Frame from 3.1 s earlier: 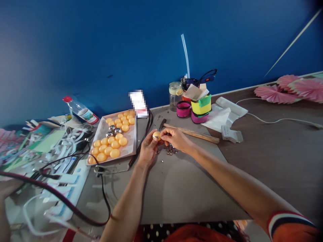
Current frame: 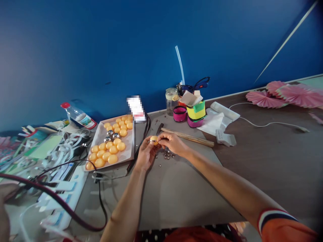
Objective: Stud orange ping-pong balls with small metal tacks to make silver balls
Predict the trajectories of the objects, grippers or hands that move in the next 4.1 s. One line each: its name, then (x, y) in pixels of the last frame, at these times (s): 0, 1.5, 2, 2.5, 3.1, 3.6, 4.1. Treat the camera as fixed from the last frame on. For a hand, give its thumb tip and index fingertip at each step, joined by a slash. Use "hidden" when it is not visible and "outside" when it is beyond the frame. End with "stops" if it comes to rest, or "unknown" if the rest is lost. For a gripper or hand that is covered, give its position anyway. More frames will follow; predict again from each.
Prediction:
right hand: (158, 142)/(158, 142) (159, 142)/(161, 141) (159, 142)/(162, 142) (163, 144)/(162, 142) (168, 149)/(166, 152) (164, 144)/(164, 144) (163, 140)/(162, 139)

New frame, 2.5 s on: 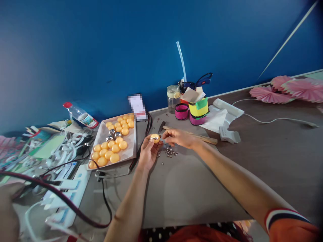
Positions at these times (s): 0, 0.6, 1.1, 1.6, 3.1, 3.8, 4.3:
right hand: (165, 142)/(164, 140) (171, 147)/(168, 150) (167, 142)/(167, 142) (165, 138)/(164, 137) (170, 145)/(167, 147) (169, 141)/(167, 143) (163, 138)/(162, 137)

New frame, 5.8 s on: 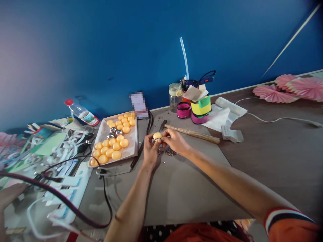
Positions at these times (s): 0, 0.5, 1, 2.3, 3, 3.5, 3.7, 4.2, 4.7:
small metal tack: hidden hidden hidden hidden hidden hidden hidden (166, 133) (161, 138)
left hand: (160, 140)/(156, 136) (153, 136)/(153, 134) (153, 136)/(154, 134) (152, 136)/(154, 134) (153, 136)/(154, 134) (153, 136)/(154, 134) (153, 136)/(154, 135) (153, 136)/(154, 134) (155, 137)/(157, 135)
right hand: (161, 138)/(163, 137) (174, 144)/(169, 143) (172, 148)/(169, 149) (170, 142)/(166, 144) (174, 145)/(170, 145) (172, 140)/(169, 142) (173, 142)/(170, 144) (165, 135)/(166, 135) (162, 137)/(162, 138)

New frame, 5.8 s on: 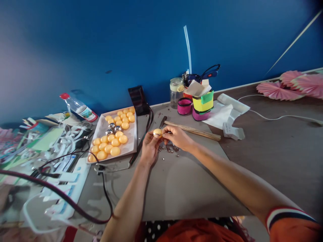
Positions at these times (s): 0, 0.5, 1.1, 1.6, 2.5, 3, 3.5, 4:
left hand: (159, 135)/(158, 133) (157, 134)/(158, 132) (153, 132)/(155, 132) (152, 132)/(155, 132) (152, 132)/(155, 132) (154, 133)/(157, 132) (156, 134)/(158, 132) (157, 134)/(158, 132)
right hand: (162, 135)/(163, 136) (164, 133)/(165, 133) (174, 142)/(170, 144) (172, 142)/(170, 145) (168, 140)/(167, 140) (165, 134)/(164, 133) (162, 135)/(163, 135) (162, 135)/(164, 135)

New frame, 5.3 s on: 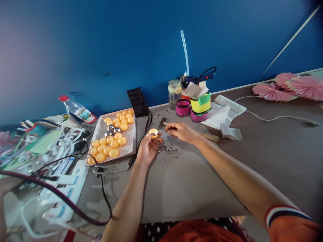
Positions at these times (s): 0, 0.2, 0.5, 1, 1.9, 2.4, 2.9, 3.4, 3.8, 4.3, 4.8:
right hand: (167, 133)/(166, 132) (169, 139)/(165, 140) (170, 136)/(166, 136) (172, 130)/(167, 131) (166, 132)/(166, 133) (163, 133)/(162, 132) (161, 137)/(161, 138) (161, 138)/(162, 139) (161, 136)/(163, 134) (170, 136)/(166, 137) (170, 135)/(167, 135)

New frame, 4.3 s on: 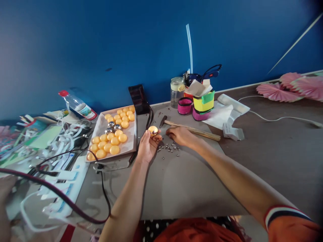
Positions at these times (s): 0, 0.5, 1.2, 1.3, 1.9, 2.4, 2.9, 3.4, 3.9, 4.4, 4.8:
orange ping-pong ball with metal studs: (153, 130) (154, 131) (156, 131) (157, 132) (157, 133) (154, 130) (153, 131) (155, 131) (157, 132) (158, 133) (159, 134)
left hand: (149, 129)/(154, 130) (150, 129)/(156, 131) (153, 130)/(157, 132) (153, 131)/(157, 132) (157, 134)/(157, 133) (152, 132)/(155, 131) (150, 131)/(154, 130) (152, 131)/(155, 131) (154, 133)/(157, 131) (157, 135)/(158, 132) (159, 136)/(159, 132)
right hand: (171, 134)/(167, 135) (171, 133)/(168, 133) (163, 132)/(163, 131) (163, 132)/(163, 132) (161, 133)/(162, 134) (167, 130)/(166, 131) (175, 138)/(171, 141) (169, 132)/(169, 133) (166, 131)/(166, 130) (164, 133)/(164, 134) (164, 134)/(164, 134)

